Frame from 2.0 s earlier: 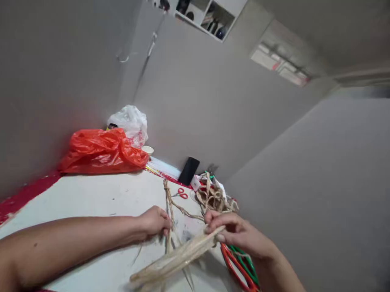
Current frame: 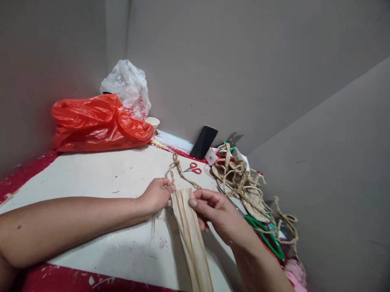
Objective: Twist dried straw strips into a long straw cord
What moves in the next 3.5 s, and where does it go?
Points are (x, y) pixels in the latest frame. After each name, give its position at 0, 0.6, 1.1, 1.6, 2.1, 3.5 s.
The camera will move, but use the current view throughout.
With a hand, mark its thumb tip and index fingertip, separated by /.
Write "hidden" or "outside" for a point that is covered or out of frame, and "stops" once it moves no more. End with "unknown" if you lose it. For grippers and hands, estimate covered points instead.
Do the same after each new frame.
wide dried straw husk: (191, 239) (181, 243) (182, 254) (183, 248) (180, 244) (169, 253)
right hand: (190, 200)/(191, 205) (174, 208)/(180, 219) (175, 207)/(179, 219) (256, 173)/(253, 178) (272, 230)/(263, 223) (174, 213)/(180, 222)

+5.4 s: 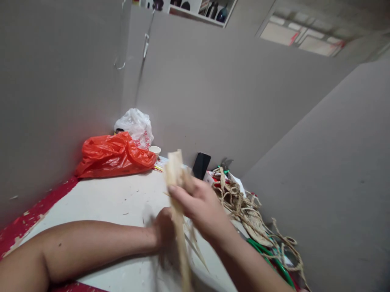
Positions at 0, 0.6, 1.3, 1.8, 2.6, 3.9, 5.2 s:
wide dried straw husk: (178, 215) (111, 199) stops
narrow dried straw strip: hidden (157, 214) (150, 208) stops
right hand: (170, 189)/(172, 194) (142, 183)/(140, 187) (200, 223)/(201, 230) (191, 223)/(191, 224) (193, 221)/(197, 230) (190, 226)/(193, 243) (186, 218)/(190, 231)

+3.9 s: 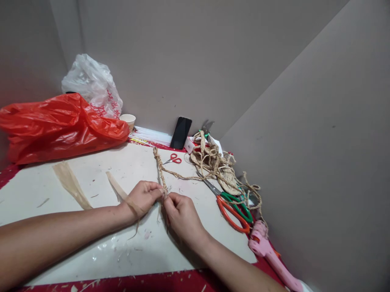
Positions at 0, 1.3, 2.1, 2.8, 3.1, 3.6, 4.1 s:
left hand: (166, 193)/(168, 198) (163, 191)/(158, 187) (155, 195)/(155, 197) (159, 207)/(162, 195) (157, 192)/(161, 191) (156, 197)/(157, 202) (163, 198)/(158, 203)
right hand: (165, 197)/(168, 213) (160, 191)/(165, 203) (157, 194)/(164, 208) (155, 197)/(166, 211) (161, 194)/(162, 201) (160, 197)/(166, 206) (164, 199)/(166, 210)

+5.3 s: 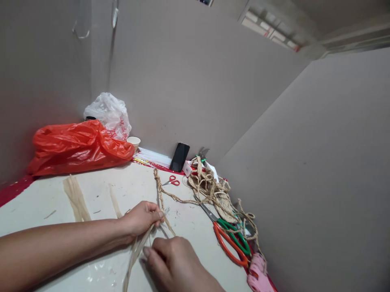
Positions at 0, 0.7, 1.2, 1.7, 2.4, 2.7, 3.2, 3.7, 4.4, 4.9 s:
narrow dried straw strip: (115, 203) (115, 203) (115, 203) (115, 203) (115, 203) (115, 203) (115, 203) (115, 204) (176, 230) (175, 229)
left hand: (167, 214)/(162, 223) (167, 217)/(159, 224) (159, 218)/(156, 226) (168, 259)/(160, 266) (167, 218)/(165, 229) (166, 215)/(165, 221) (164, 219)/(165, 222) (164, 216)/(164, 220) (168, 215)/(162, 223) (170, 215)/(166, 223)
right hand: (155, 240)/(160, 256) (164, 213)/(157, 228) (162, 215)/(166, 231) (161, 216)/(162, 229) (164, 217)/(162, 229) (164, 220)/(162, 234) (158, 191)/(155, 188) (112, 181)/(111, 185) (177, 231)/(178, 235) (176, 226)/(177, 231)

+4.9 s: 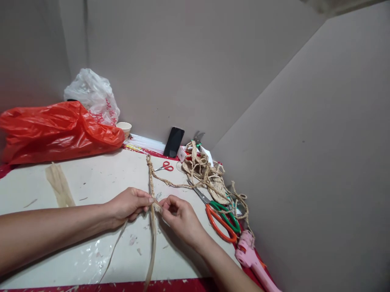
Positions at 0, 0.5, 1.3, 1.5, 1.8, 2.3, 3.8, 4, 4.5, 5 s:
narrow dried straw strip: (162, 213) (161, 212) (178, 254) (181, 250) (182, 252) (150, 253) hidden hidden hidden hidden
left hand: (157, 199)/(153, 207) (157, 198)/(154, 206) (157, 198)/(154, 206) (156, 197)/(153, 203) (156, 199)/(153, 207) (157, 200)/(152, 211) (153, 205)/(153, 197) (153, 207)/(153, 202) (149, 206)/(153, 210) (149, 218)/(156, 217)
right hand: (163, 209)/(164, 214) (162, 208)/(161, 212) (159, 207)/(160, 213) (154, 203)/(160, 207) (154, 203)/(156, 216) (152, 205)/(147, 211) (151, 199)/(156, 214) (151, 200)/(155, 214) (150, 203)/(149, 213) (152, 202)/(155, 214)

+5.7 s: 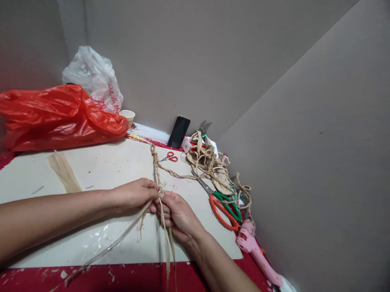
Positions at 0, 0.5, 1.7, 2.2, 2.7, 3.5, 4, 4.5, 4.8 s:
left hand: (162, 197)/(163, 201) (158, 199)/(156, 208) (161, 199)/(156, 207) (163, 199)/(153, 207) (166, 200)/(157, 204) (155, 204)/(155, 212) (157, 216)/(157, 217) (154, 200)/(153, 200) (159, 199)/(155, 212)
right hand: (157, 192)/(160, 203) (159, 194)/(162, 206) (162, 201)/(163, 215) (155, 204)/(151, 217) (177, 199)/(173, 196) (154, 197)/(154, 210) (151, 205)/(156, 220) (155, 205)/(154, 211) (158, 200)/(158, 212)

